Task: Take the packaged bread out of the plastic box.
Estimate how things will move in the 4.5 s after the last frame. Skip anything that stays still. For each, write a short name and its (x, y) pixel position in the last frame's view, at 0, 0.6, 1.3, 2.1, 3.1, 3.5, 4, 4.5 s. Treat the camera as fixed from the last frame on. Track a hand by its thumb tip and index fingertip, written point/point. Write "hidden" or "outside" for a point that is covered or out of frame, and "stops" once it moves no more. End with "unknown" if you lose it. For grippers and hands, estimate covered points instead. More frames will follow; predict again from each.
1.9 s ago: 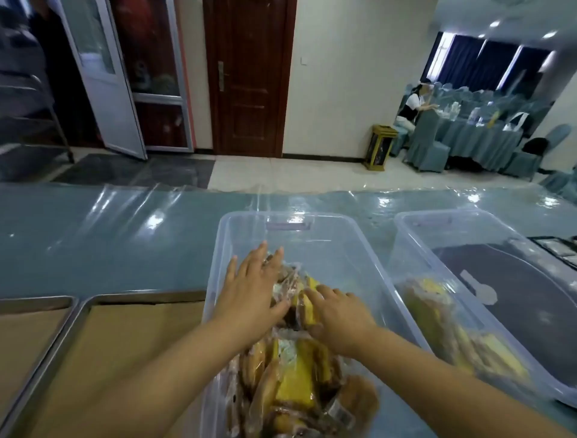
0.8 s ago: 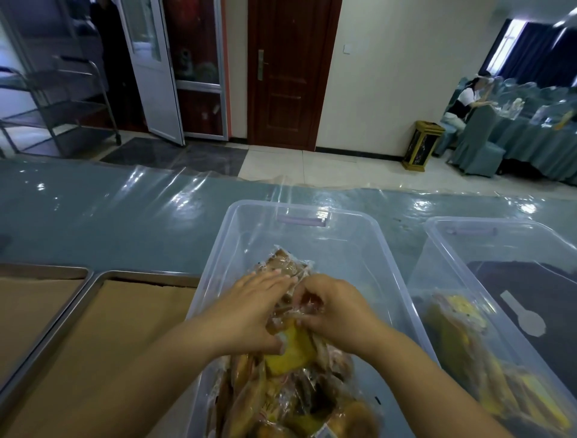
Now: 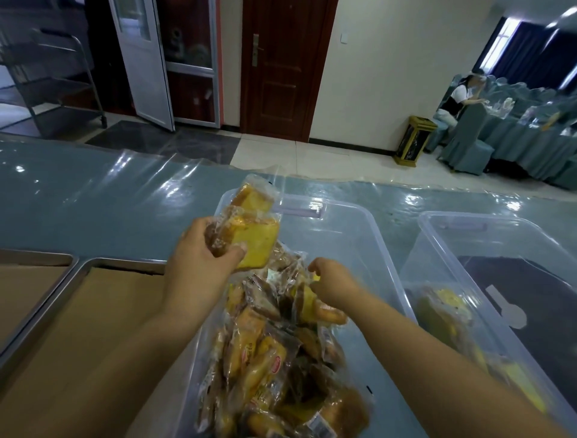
bunch of yellow cake packets: (250, 230) (249, 234) (246, 233) (88, 228) outside outside outside outside
wrapped small golden bun: (326, 312) (310, 310) (294, 297) (214, 279) outside outside outside outside
yellow cake packet: (307, 303) (302, 306) (290, 302) (258, 282) outside outside outside outside
left hand: (245, 243)/(228, 227) (245, 244)/(227, 228) (243, 241)/(227, 231) (24, 256)/(4, 236) outside outside outside outside
right hand: (315, 283)/(310, 268) (322, 311)/(321, 296) (306, 304)/(289, 273) (216, 300)/(256, 265) outside outside outside outside

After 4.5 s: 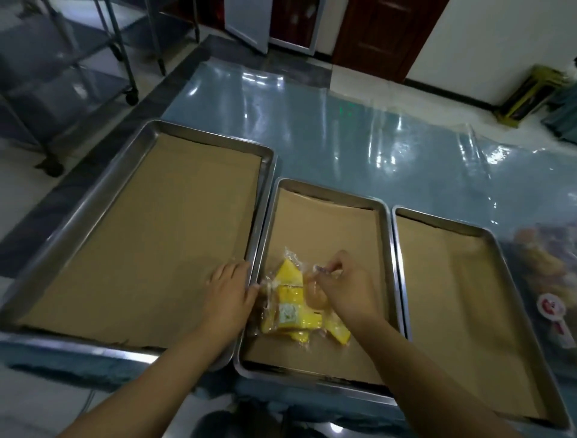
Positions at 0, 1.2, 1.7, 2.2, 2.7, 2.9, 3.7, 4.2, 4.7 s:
wrapped small golden bun: (317, 289) (213, 301) stops
left hand: (253, 282)/(248, 261) (363, 263)/(372, 255) outside outside outside outside outside outside outside
right hand: (316, 269)/(327, 273) (401, 294)/(389, 282) outside outside outside outside outside outside outside

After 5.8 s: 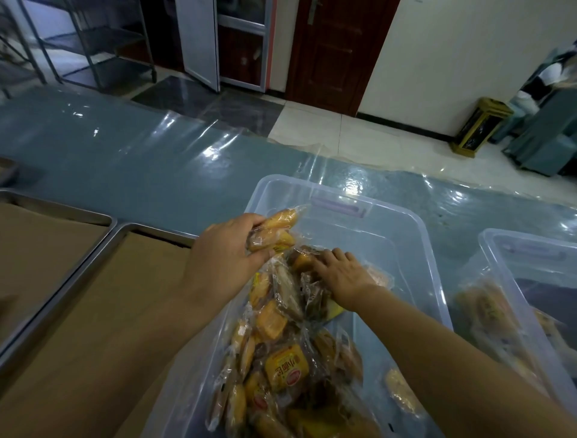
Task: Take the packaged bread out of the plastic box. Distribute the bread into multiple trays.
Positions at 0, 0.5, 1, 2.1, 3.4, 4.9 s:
bunch of wrapped golden buns: (273, 230) (276, 236) (260, 228) outside outside outside
bunch of grey-brown bread packets: (317, 296) (320, 303) (301, 262) outside (59, 358) (59, 358)
left hand: (280, 248)/(270, 221) (283, 249)/(273, 229) (270, 240)/(257, 212) outside outside outside
right hand: (329, 283)/(309, 257) (337, 304)/(324, 287) (304, 275)/(319, 264) outside outside outside

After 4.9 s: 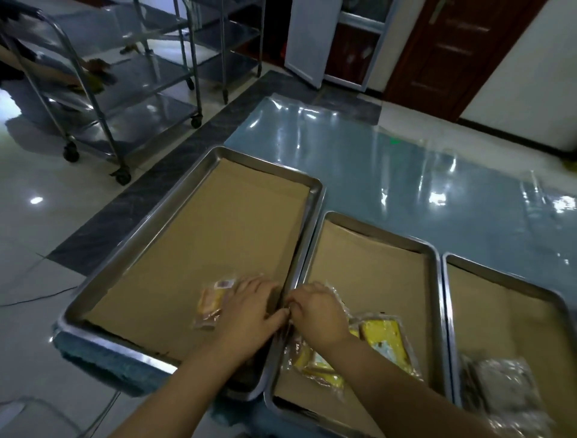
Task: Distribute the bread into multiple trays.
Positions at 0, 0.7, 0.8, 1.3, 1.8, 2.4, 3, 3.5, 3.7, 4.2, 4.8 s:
left hand: (287, 308)/(280, 283) outside outside outside outside outside outside outside outside outside outside
right hand: (293, 301)/(283, 297) outside outside outside outside outside outside outside outside outside outside

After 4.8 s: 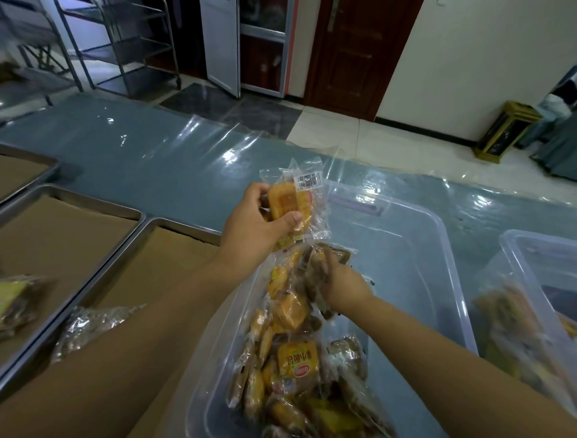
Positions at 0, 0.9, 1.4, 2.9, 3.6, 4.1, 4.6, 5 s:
golden bun packets with barcode: (293, 206) (277, 193) (127, 226) outside outside outside stops
wrapped small golden bun: (316, 271) (317, 270) (187, 226) outside outside outside stops
flat grey-brown bread packet: (318, 282) (335, 266) (114, 216) outside outside outside outside outside
left hand: (302, 215)/(282, 193) (288, 208)/(264, 187) (101, 257)/(51, 238) outside outside outside outside outside
right hand: (328, 284)/(324, 248) (322, 279)/(324, 289) (183, 254)/(186, 216) outside outside outside outside outside

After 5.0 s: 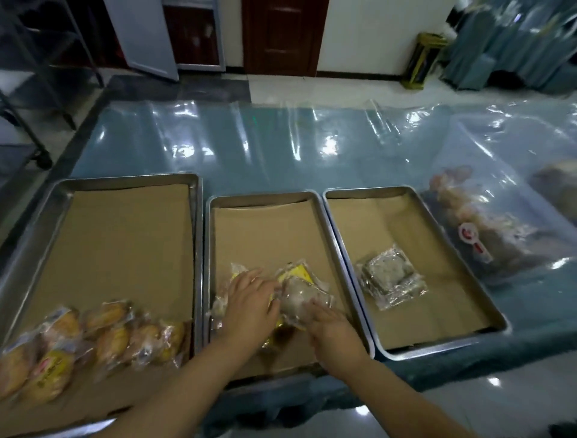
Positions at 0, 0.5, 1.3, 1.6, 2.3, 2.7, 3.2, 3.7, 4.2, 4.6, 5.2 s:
flat grey-brown bread packet: (304, 300) (353, 306) hidden hidden hidden hidden hidden hidden hidden hidden hidden
yellow cake slice packet: hidden hidden (564, 242) (564, 242) (563, 240) (541, 233) outside (557, 128) (543, 131) (549, 136) (544, 134)
grey-brown bread packet: hidden hidden hidden (524, 221) (524, 221) (524, 221) (524, 221) (517, 229) (507, 224) (488, 171) (461, 180)
left hand: (274, 300)/(281, 286) (468, 274)/(469, 267) (571, 198)/outside outside (560, 202)/(551, 201) (559, 201)/(551, 201) outside (547, 139)/(538, 138) (529, 143)/(529, 140) (539, 145)/(534, 135) (530, 143)/(535, 134)
right hand: (318, 350)/(301, 327) (503, 302)/(488, 299) outside outside/(562, 212) (567, 238)/(555, 235) (547, 222)/(525, 216) outside (539, 234)/(512, 217) (520, 222)/(501, 211) (500, 169)/(499, 166) (471, 177)/(468, 168)

